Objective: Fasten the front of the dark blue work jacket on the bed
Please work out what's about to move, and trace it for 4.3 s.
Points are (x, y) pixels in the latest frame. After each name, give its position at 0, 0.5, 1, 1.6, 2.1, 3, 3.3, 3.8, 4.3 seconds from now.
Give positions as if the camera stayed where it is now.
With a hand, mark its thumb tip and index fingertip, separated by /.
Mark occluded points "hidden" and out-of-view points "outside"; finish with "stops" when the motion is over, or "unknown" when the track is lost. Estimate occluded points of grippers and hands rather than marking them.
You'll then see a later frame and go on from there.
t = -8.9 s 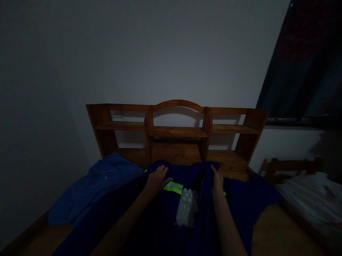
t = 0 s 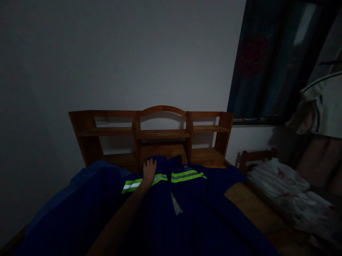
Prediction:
dark blue work jacket with reflective stripes: (171, 215) (172, 219) (173, 222) (170, 209) stops
left hand: (156, 167)/(157, 161) (174, 164)/(174, 162) (170, 175)/(169, 171) (169, 189)/(169, 188) (172, 185)/(171, 185) (174, 183)/(172, 185) (173, 184)/(171, 187) (172, 185)/(170, 185) (172, 187)/(170, 184)

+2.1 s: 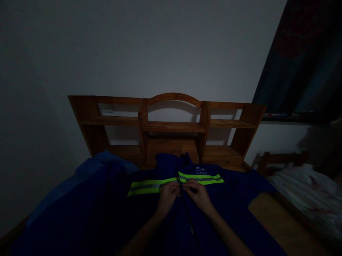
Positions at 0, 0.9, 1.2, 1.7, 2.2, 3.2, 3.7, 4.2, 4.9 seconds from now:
dark blue work jacket with reflective stripes: (179, 215) (183, 215) (182, 216) (181, 217) (181, 217) (178, 213) (177, 217) (175, 196) (170, 213)
left hand: (181, 189)/(180, 188) (185, 187)/(182, 188) (183, 187)/(180, 190) (182, 190)/(179, 188) (182, 191)/(179, 186) (158, 182)/(157, 174) (136, 169)/(134, 172) (145, 145)/(141, 140) (173, 196)/(174, 191)
right hand: (186, 188)/(182, 186) (186, 188)/(186, 186) (185, 189)/(185, 187) (185, 189)/(185, 188) (185, 189)/(186, 187) (209, 177)/(209, 175) (221, 168)/(222, 168) (214, 157)/(214, 152) (187, 200)/(183, 200)

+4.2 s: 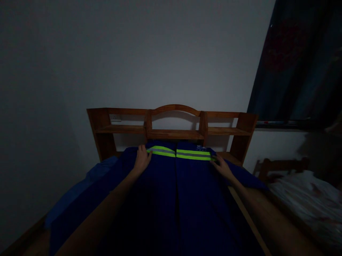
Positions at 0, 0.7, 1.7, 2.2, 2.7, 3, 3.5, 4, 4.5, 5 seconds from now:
dark blue work jacket with reflective stripes: (176, 199) (172, 215) (172, 210) (172, 210) (173, 208) (173, 208) stops
left hand: (150, 151)/(147, 146) (175, 200)/(175, 195) (174, 192)/(173, 189) (174, 190)/(173, 189) (174, 190)/(175, 190) (175, 191)/(176, 190) (177, 190)/(175, 191) (175, 191)/(173, 190) (176, 193)/(174, 189) (178, 197)/(176, 190)
right hand: (212, 163)/(213, 158) (187, 202)/(183, 203) (188, 202)/(183, 203) (183, 192)/(179, 191) (180, 191)/(177, 189) (181, 190)/(178, 189) (179, 193)/(179, 192) (179, 192)/(178, 193) stops

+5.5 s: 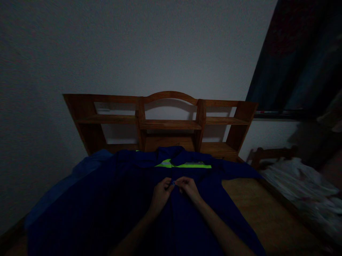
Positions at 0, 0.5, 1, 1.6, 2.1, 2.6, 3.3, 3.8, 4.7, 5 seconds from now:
dark blue work jacket with reflective stripes: (167, 202) (167, 202) (167, 203) (167, 203) (168, 208) (168, 214) stops
left hand: (173, 185)/(173, 181) (173, 185)/(174, 182) (174, 186)/(173, 181) (173, 181)/(172, 181) (172, 213)/(174, 206) (173, 216)/(172, 219) (175, 227)/(177, 220) (173, 227)/(174, 222) (175, 226)/(172, 226) (177, 228)/(174, 227)
right hand: (176, 181)/(177, 183) (177, 181)/(177, 183) (177, 181)/(177, 183) (179, 178)/(181, 173) (190, 232)/(182, 231) (187, 236)/(177, 226) (185, 228)/(178, 225) (181, 226)/(181, 224) (182, 220)/(182, 224) (181, 220)/(182, 221)

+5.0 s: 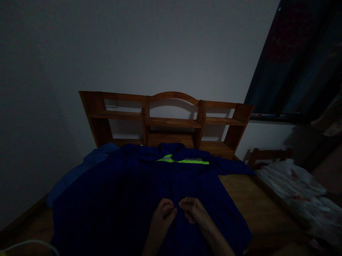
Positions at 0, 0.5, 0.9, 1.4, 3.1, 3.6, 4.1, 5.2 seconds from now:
left hand: (177, 208)/(174, 208) (179, 209)/(176, 209) (136, 200)/(129, 191) (113, 199)/(112, 201) (130, 245)/(142, 220) (174, 211)/(177, 205) (175, 211)/(176, 214) (175, 208)/(177, 209)
right hand: (180, 203)/(181, 205) (181, 205)/(181, 205) (224, 189)/(227, 185) unknown

